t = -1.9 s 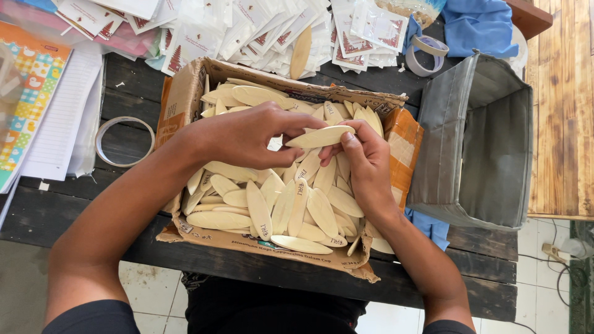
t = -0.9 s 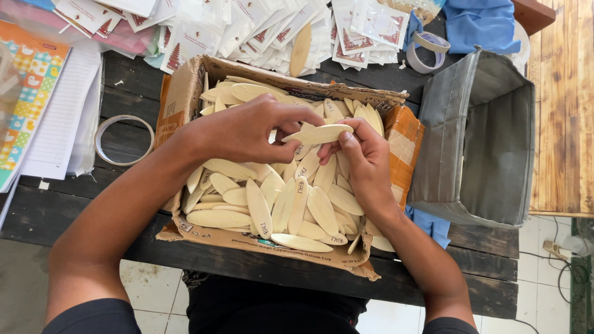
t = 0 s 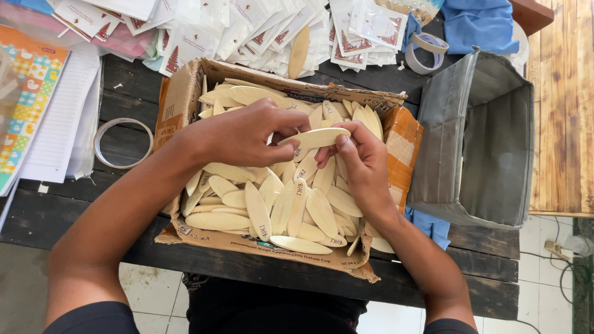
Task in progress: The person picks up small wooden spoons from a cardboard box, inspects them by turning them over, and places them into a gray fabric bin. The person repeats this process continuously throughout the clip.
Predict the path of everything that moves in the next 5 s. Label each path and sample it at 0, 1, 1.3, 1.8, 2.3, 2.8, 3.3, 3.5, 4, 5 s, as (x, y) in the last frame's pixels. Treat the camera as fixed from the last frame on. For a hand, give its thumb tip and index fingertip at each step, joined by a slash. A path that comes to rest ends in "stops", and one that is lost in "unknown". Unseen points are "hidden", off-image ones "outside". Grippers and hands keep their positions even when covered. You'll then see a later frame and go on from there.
pale oval wooden spoon: (315, 138) (315, 141) (313, 142) (315, 142) (314, 144) (310, 145) (311, 144) (310, 145) (310, 150) (302, 148)
left hand: (293, 145)/(303, 146) (294, 148)/(293, 149) (297, 158)/(296, 149) (295, 145)/(294, 149) (296, 148)/(290, 151) (297, 150)/(286, 151) (298, 145)/(293, 148) (297, 148)/(289, 152) (298, 156)/(287, 156) (301, 151)/(267, 147)
right hand: (341, 136)/(326, 131) (339, 139)/(325, 135) (338, 140)/(325, 136) (337, 141)/(324, 136) (335, 143)/(322, 139) (332, 144)/(319, 140) (332, 144)/(320, 140) (330, 145)/(318, 141) (330, 148)/(318, 144) (321, 149)/(306, 146)

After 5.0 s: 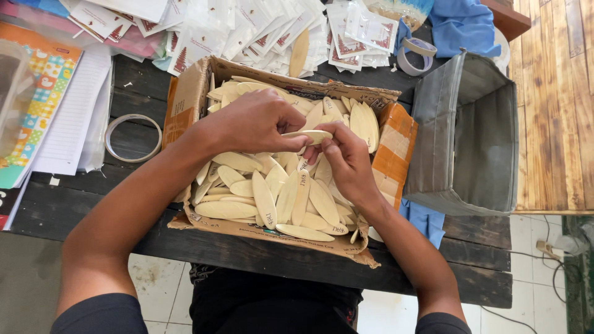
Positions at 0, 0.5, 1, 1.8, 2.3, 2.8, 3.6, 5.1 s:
left hand: (306, 140)/(274, 137) (306, 148)/(275, 148) (307, 138)/(277, 147) (307, 147)/(270, 146) (305, 137)/(278, 149) (307, 135)/(277, 148) (307, 138)/(277, 151) (304, 145)/(286, 150)
right hand: (324, 138)/(309, 136) (325, 139)/(309, 139) (321, 144)/(302, 136) (318, 148)/(300, 140) (317, 146)/(305, 139) (308, 152)/(307, 139) (318, 145)/(311, 143) (328, 136)/(315, 139)

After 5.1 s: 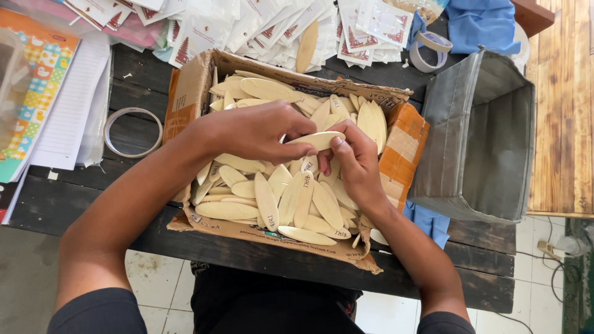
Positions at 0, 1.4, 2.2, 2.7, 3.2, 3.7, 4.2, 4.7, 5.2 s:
pale oval wooden spoon: (315, 141) (504, 171) hidden hidden hidden hidden hidden hidden hidden
oval wooden spoon marked BALI: hidden (319, 152) (319, 152) (319, 152) (319, 152) (317, 150) (308, 152) (315, 123) (312, 121)
left hand: (309, 147)/(290, 152) (311, 99)/(312, 102) (309, 117)/(314, 108) (302, 128)/(306, 124) (303, 130)/(307, 132) (305, 130)/(310, 133) (303, 132)/(307, 134) (311, 116)/(305, 133) (308, 134)/(312, 134)
right hand: (335, 137)/(320, 140) (506, 157)/(511, 162) (440, 133)/(438, 126) (334, 164)/(319, 149) (318, 177)/(318, 164) (324, 153)/(318, 123) (326, 145)/(315, 141) (342, 139)/(341, 128) (341, 130)/(340, 112)

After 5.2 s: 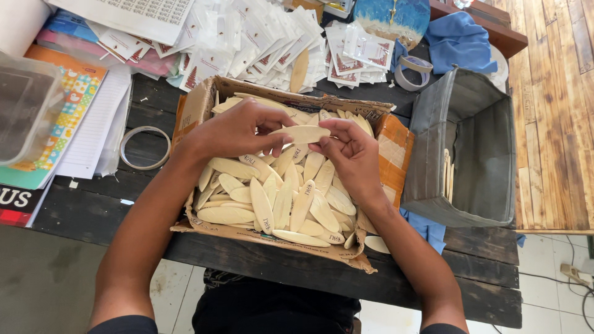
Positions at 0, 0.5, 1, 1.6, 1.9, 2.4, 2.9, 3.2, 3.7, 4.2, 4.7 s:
oval wooden spoon marked BALI: (300, 135) (306, 128) (383, 175) (405, 258) (416, 258) (416, 261) (419, 265) (381, 244) (380, 242) (379, 251) (375, 251)
left hand: (290, 140)/(293, 141) (288, 128)/(306, 121) (288, 144)/(295, 140) (288, 140)/(293, 135) (288, 138)/(294, 129) (288, 137)/(295, 129) stops
right hand: (323, 140)/(322, 124) (331, 131)/(324, 118) (426, 175)/(421, 172) (435, 264)/(430, 263) (443, 266)/(439, 270) (437, 267)/(437, 267) (434, 265)/(433, 270) (372, 245)/(387, 241) (393, 251)/(393, 243) (396, 255)/(395, 249) (369, 249)/(378, 238)

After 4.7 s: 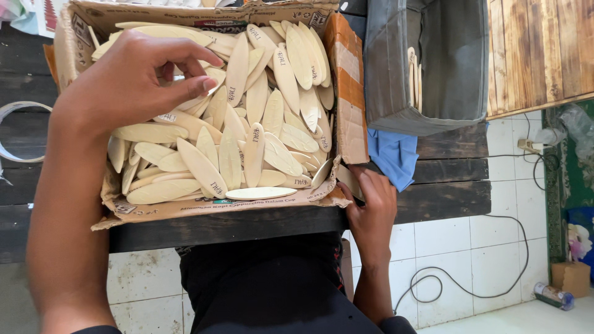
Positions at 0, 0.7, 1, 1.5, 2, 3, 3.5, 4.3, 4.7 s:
oval wooden spoon marked BALI: (349, 181) (378, 183) (366, 176) (368, 174) (361, 167) (359, 180) stops
oval wooden spoon marked BALI: (348, 185) (382, 185) (381, 179) (382, 182) (362, 190) (350, 193) (350, 193) hidden hidden
right hand: (341, 184)/(349, 170) (380, 188)/(394, 169) (373, 183)/(385, 168) (378, 186)/(401, 158) (376, 191)/(371, 171) (386, 187)/(373, 179) (360, 202)/(360, 178) (373, 190)/(368, 177) (363, 193)/(364, 174)

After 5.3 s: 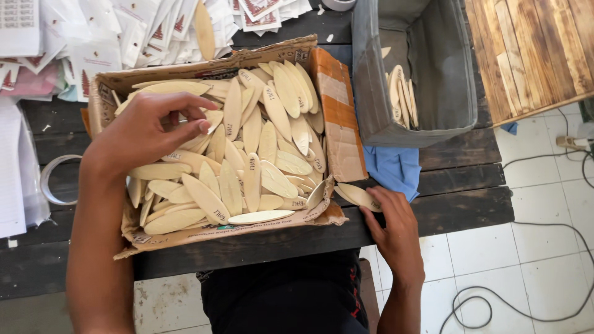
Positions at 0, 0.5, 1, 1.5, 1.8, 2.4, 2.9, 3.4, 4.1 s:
oval wooden spoon marked BALI: (359, 197) (357, 198) (332, 206) stops
oval wooden spoon marked BALI: (232, 109) (232, 109) (232, 109) (232, 109) (242, 115) (231, 93) (230, 90) stops
left hand: (208, 128)/(215, 113) (208, 128)/(217, 114) (208, 126)/(217, 115) (208, 125)/(212, 116) (214, 120)/(222, 119) (227, 108)/(233, 81) (218, 102)/(222, 93) (202, 86)/(221, 86) (203, 92)/(219, 94)
right hand: (362, 209)/(367, 190) (373, 206)/(368, 197) (301, 146)/(287, 128) (253, 108)/(230, 93) (257, 111)/(247, 94) (244, 81)/(234, 85) (250, 85)/(239, 74) (251, 77)/(246, 72) (251, 78)/(244, 73)

